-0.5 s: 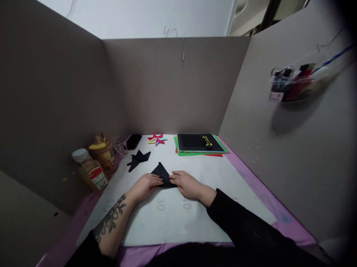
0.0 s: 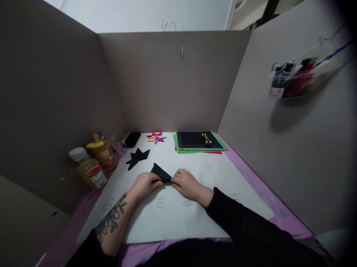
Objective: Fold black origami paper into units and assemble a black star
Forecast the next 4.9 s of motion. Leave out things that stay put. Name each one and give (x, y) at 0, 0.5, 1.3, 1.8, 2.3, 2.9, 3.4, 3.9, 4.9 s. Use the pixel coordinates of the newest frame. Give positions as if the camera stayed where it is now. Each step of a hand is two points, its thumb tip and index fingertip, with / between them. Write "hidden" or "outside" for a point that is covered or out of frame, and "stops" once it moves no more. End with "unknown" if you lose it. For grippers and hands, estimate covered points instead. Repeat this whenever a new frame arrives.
black folded paper triangle: (161, 174) (178, 192) (170, 180) (169, 183) (167, 184) (171, 181) (169, 182) (169, 185) (168, 186)
left hand: (161, 184)/(162, 182) (166, 195)/(173, 183) (164, 188)/(169, 176) (167, 189)/(170, 179) (163, 184)/(165, 180) (163, 181)/(164, 172) (164, 181)/(162, 167) (165, 182)/(169, 169) (165, 181)/(170, 172)
right hand: (174, 186)/(172, 185) (175, 176)/(172, 176) (176, 179)/(170, 166) (178, 184)/(167, 172) (178, 185)/(167, 176) (178, 180)/(173, 165) (179, 182)/(169, 171) (180, 183)/(167, 174) (176, 185)/(167, 175)

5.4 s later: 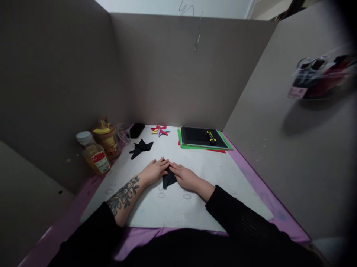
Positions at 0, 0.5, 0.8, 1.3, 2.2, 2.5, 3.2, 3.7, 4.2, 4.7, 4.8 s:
left hand: (166, 173)/(171, 164) (167, 175)/(170, 163) (167, 175)/(170, 164) (167, 178)/(168, 179) (167, 179)/(171, 175) (166, 178)/(172, 173) (165, 179)/(171, 172) stops
right hand: (176, 175)/(167, 168) (175, 176)/(166, 166) (174, 176)/(166, 165) (173, 175)/(167, 166) (173, 175)/(166, 166) (173, 175)/(166, 166) (171, 169)/(163, 161) (171, 170)/(162, 162) (167, 166)/(159, 160) stops

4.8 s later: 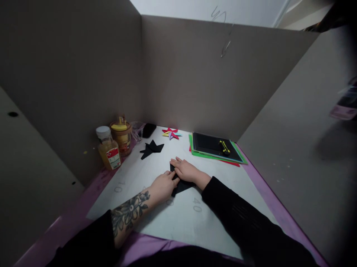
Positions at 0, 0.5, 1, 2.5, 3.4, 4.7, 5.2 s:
right hand: (176, 169)/(169, 163) (175, 162)/(173, 163) (172, 159)/(170, 159) (178, 171)/(170, 163) (181, 170)/(172, 164) (174, 168)/(169, 164) (179, 167)/(170, 164)

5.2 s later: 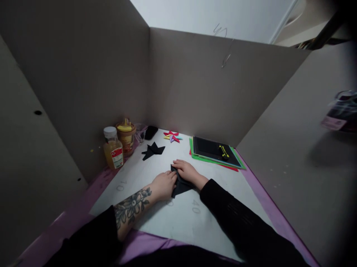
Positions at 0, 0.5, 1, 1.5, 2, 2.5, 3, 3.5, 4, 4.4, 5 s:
right hand: (179, 170)/(171, 166) (177, 172)/(170, 168) (182, 172)/(173, 167) (182, 174)/(172, 167) (183, 173)/(173, 167) (177, 174)/(170, 168) (192, 184)/(185, 180) (170, 173)/(171, 165) (182, 198)/(183, 177) (197, 212)/(196, 191) (178, 175)/(172, 170)

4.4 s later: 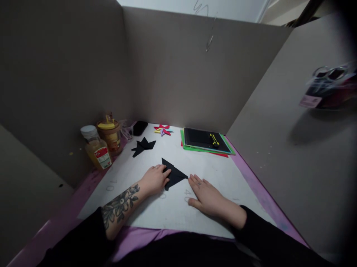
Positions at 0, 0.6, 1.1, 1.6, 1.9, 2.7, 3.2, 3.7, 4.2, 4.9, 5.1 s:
black folded paper triangle: (173, 174) (173, 177) (174, 177) (171, 174) (173, 173) (171, 169) (168, 169) (168, 171) (171, 175) (168, 171) (170, 174)
left hand: (168, 179)/(171, 171) (166, 183)/(175, 173) (166, 184)/(174, 175) (167, 183)/(173, 174) (167, 183)/(172, 173) (167, 172)/(163, 160) (168, 167)/(167, 170) (169, 169)/(169, 172) (170, 176)/(174, 176) (171, 173)/(170, 174) (172, 176)/(172, 175)
right hand: (189, 200)/(188, 180) (169, 168)/(164, 164) (160, 166)/(160, 163) (175, 172)/(171, 166) (190, 185)/(185, 176) (172, 165)/(178, 167) (170, 166)/(176, 169) (171, 167)/(175, 170) (174, 169)/(172, 173) (170, 167)/(175, 170) (173, 161)/(177, 165)

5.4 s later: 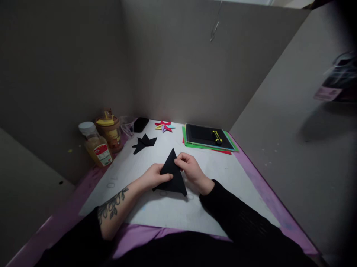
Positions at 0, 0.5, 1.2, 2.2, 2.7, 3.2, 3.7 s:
black folded paper triangle: (172, 176) (172, 181) (171, 190) (171, 182) (171, 178) (168, 184) (169, 184)
left hand: (174, 177)/(174, 176) (174, 181)/(172, 181) (178, 185)/(170, 188) (176, 177)/(168, 180) (175, 175)/(170, 179) (176, 178)/(167, 182) (176, 175)/(167, 180)
right hand: (175, 160)/(181, 165) (170, 165)/(173, 163) (177, 153)/(183, 158) (173, 157)/(179, 160) (172, 156)/(175, 159) (170, 162)/(178, 165) (172, 157)/(173, 156)

